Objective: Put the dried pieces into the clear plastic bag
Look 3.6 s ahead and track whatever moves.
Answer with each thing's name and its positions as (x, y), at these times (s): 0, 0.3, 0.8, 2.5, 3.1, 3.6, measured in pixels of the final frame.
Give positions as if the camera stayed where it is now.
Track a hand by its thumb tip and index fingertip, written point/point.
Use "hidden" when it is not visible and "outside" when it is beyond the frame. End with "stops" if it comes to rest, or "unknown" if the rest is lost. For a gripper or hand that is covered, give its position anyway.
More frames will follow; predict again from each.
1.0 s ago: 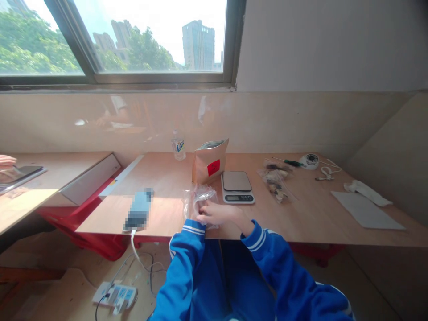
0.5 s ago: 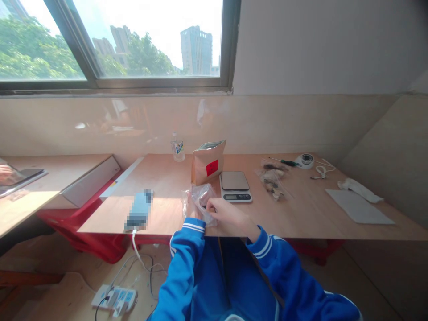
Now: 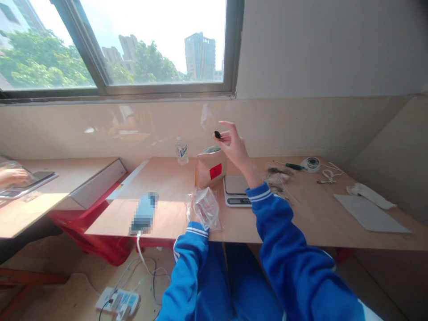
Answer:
clear zip bag: (206, 208) (206, 208) (217, 210) (206, 207) (204, 208) (207, 211)
small dark dried piece: (217, 135) (208, 151) hidden hidden hidden hidden
left hand: (192, 196)/(201, 192) (195, 195)/(202, 193) (206, 192)/(206, 183) (195, 197)/(183, 189) (214, 211)/(210, 204) (252, 216)/(252, 218)
right hand: (215, 143)/(215, 134) (216, 151)/(207, 151) (224, 198)/(221, 197) (284, 206)/(276, 209) (286, 190)/(288, 191) (283, 193)/(282, 196)

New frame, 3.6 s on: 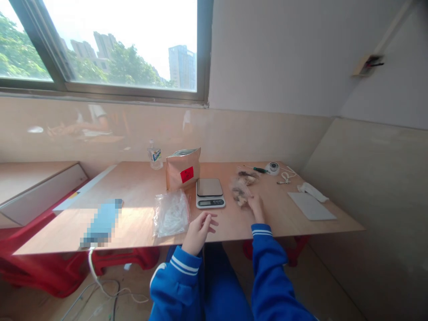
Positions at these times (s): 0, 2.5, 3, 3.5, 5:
clear zip bag: (241, 196) (205, 211) (210, 220) (208, 223) (178, 204)
bunch of dark dried pieces: hidden (201, 211) (206, 215) (206, 221) (187, 140)
right hand: (248, 193)/(247, 196) (219, 209)/(212, 205) (208, 212)/(206, 204) (204, 216)/(205, 201) (184, 139)/(186, 131)

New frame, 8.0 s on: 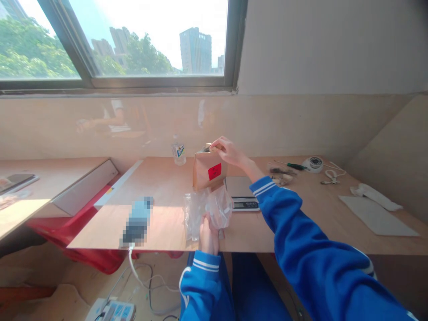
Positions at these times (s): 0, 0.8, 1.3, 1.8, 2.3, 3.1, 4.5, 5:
clear zip bag: (218, 207) (219, 209) (255, 223) (248, 237) (208, 210) (204, 214) stops
clear zip bag: (282, 178) (282, 178) (282, 178) (282, 178) (282, 178) hidden (238, 201) (248, 206)
left hand: (209, 212)/(211, 211) (211, 212)/(211, 211) (238, 222)/(237, 220) (235, 215)/(233, 216) (195, 191)/(191, 194) (200, 211)/(204, 206) (245, 213)/(245, 221) (244, 215)/(239, 228)
right hand: (216, 149)/(213, 150) (220, 152)/(215, 141) (269, 203)/(258, 205) (257, 210)/(247, 212) (274, 212)/(267, 207) unknown

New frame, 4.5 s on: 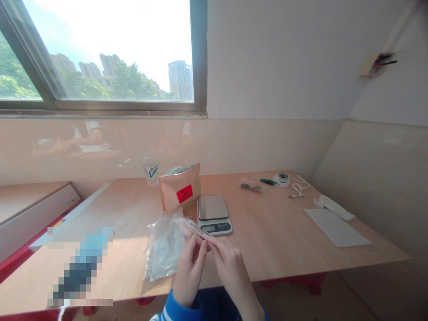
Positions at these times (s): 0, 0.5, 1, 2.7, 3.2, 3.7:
clear zip bag: (193, 230) (203, 235) (211, 267) (205, 256) (206, 264) (203, 263)
left hand: (206, 242)/(208, 250) (204, 245)/(201, 260) (208, 250)/(209, 264) unknown
right hand: (212, 244)/(202, 237) (200, 248)/(205, 254) (209, 256)/(212, 262) (222, 245)/(218, 237) (204, 261)/(205, 236) (205, 254)/(204, 238)

